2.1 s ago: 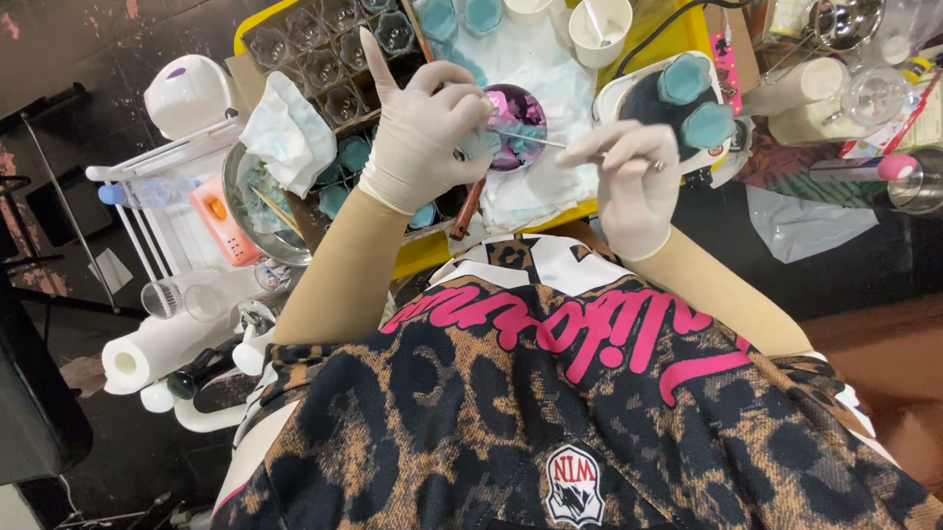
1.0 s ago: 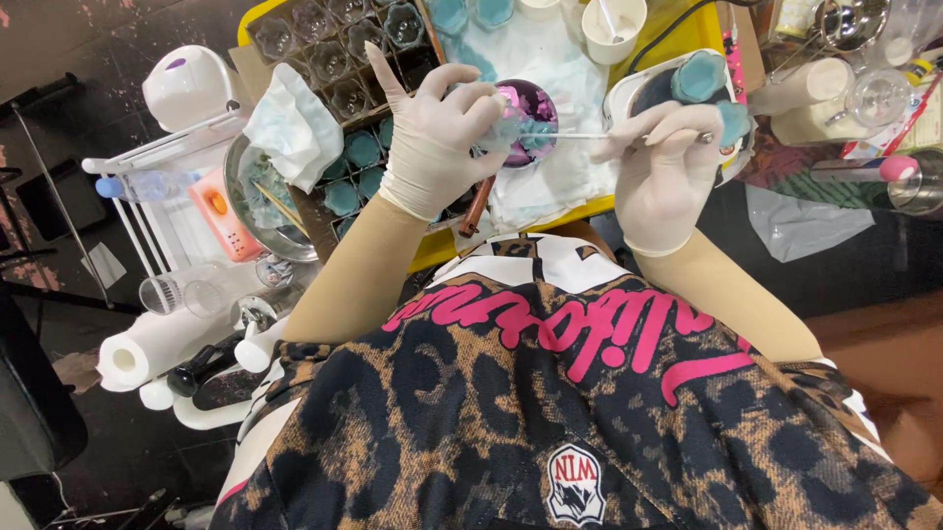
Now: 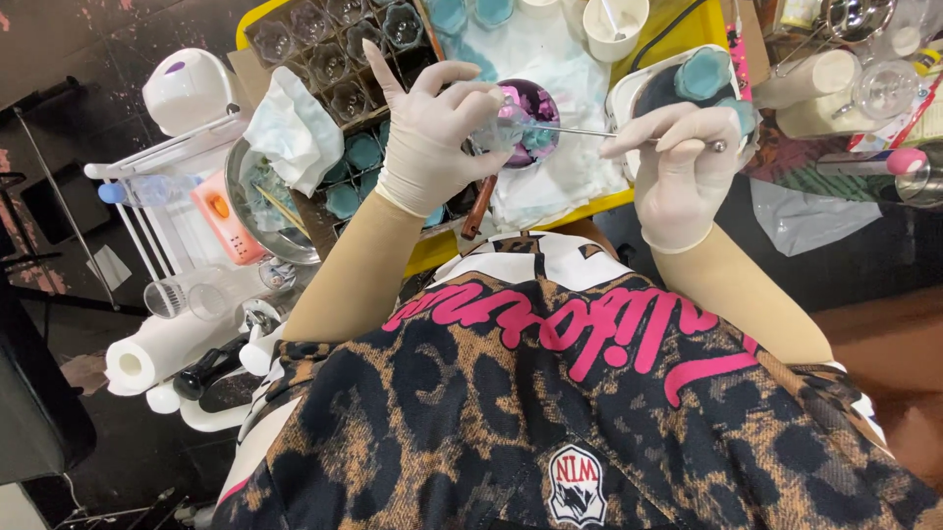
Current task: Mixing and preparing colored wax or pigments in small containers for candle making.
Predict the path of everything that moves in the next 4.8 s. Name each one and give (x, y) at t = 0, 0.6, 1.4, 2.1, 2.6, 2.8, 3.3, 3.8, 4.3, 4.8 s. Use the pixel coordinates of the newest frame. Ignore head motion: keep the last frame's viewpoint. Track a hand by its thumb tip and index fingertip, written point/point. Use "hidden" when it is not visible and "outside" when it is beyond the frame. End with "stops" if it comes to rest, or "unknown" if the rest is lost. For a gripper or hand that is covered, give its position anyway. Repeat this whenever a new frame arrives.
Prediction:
small faceted glass cup with teal wax: (497, 127) (499, 126) (500, 121) (489, 132) (485, 137) (481, 138) (484, 130) (507, 115) (553, 119) (575, 112)
long thin metal spatula: (611, 135) (571, 168) (594, 164) (582, 186) (566, 190) (582, 175) (595, 145) (604, 159) (662, 124) (666, 117)
left hand: (505, 147)/(493, 116) (491, 117)/(491, 102) (502, 135)/(497, 105) (488, 145)/(475, 127) (488, 152)/(475, 122) (488, 145)/(475, 121) (484, 157)/(479, 115) (515, 141)/(504, 102) (566, 135)/(551, 102) (567, 114)/(567, 97)
right hand: (684, 154)/(671, 137) (591, 185)/(591, 188) (645, 186)/(636, 171) (630, 230)/(625, 219) (615, 226)/(607, 215) (640, 205)/(628, 190) (668, 148)/(656, 137) (659, 184)/(653, 171) (730, 122)/(722, 122) (722, 117)/(707, 111)

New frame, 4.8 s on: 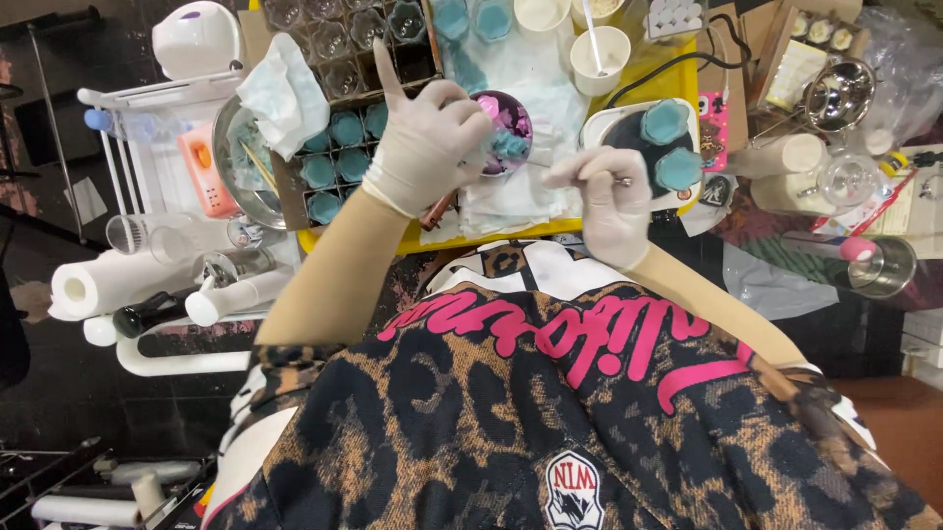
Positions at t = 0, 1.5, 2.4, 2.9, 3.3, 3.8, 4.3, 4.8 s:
small faceted glass cup with teal wax: (480, 146) (464, 136) (453, 139) (457, 137) (452, 134) (423, 136) (403, 121) (399, 93)
long thin metal spatula: (551, 168) (540, 163) (542, 160) (508, 168) (500, 182) (554, 162) (564, 177) (561, 176)
left hand: (475, 146)/(473, 130) (448, 134)/(452, 132) (439, 126)/(442, 135) (438, 128)/(444, 125) (433, 135)/(434, 120) (426, 159)/(430, 117) (420, 144)/(395, 106) (418, 117)/(393, 86)
right hand: (597, 178)/(588, 170) (587, 172)/(579, 164) (588, 166)/(580, 160) (529, 178)/(525, 177) (508, 199)/(509, 198) (599, 174)/(587, 167) (608, 198)/(600, 191) (610, 200)/(603, 191)

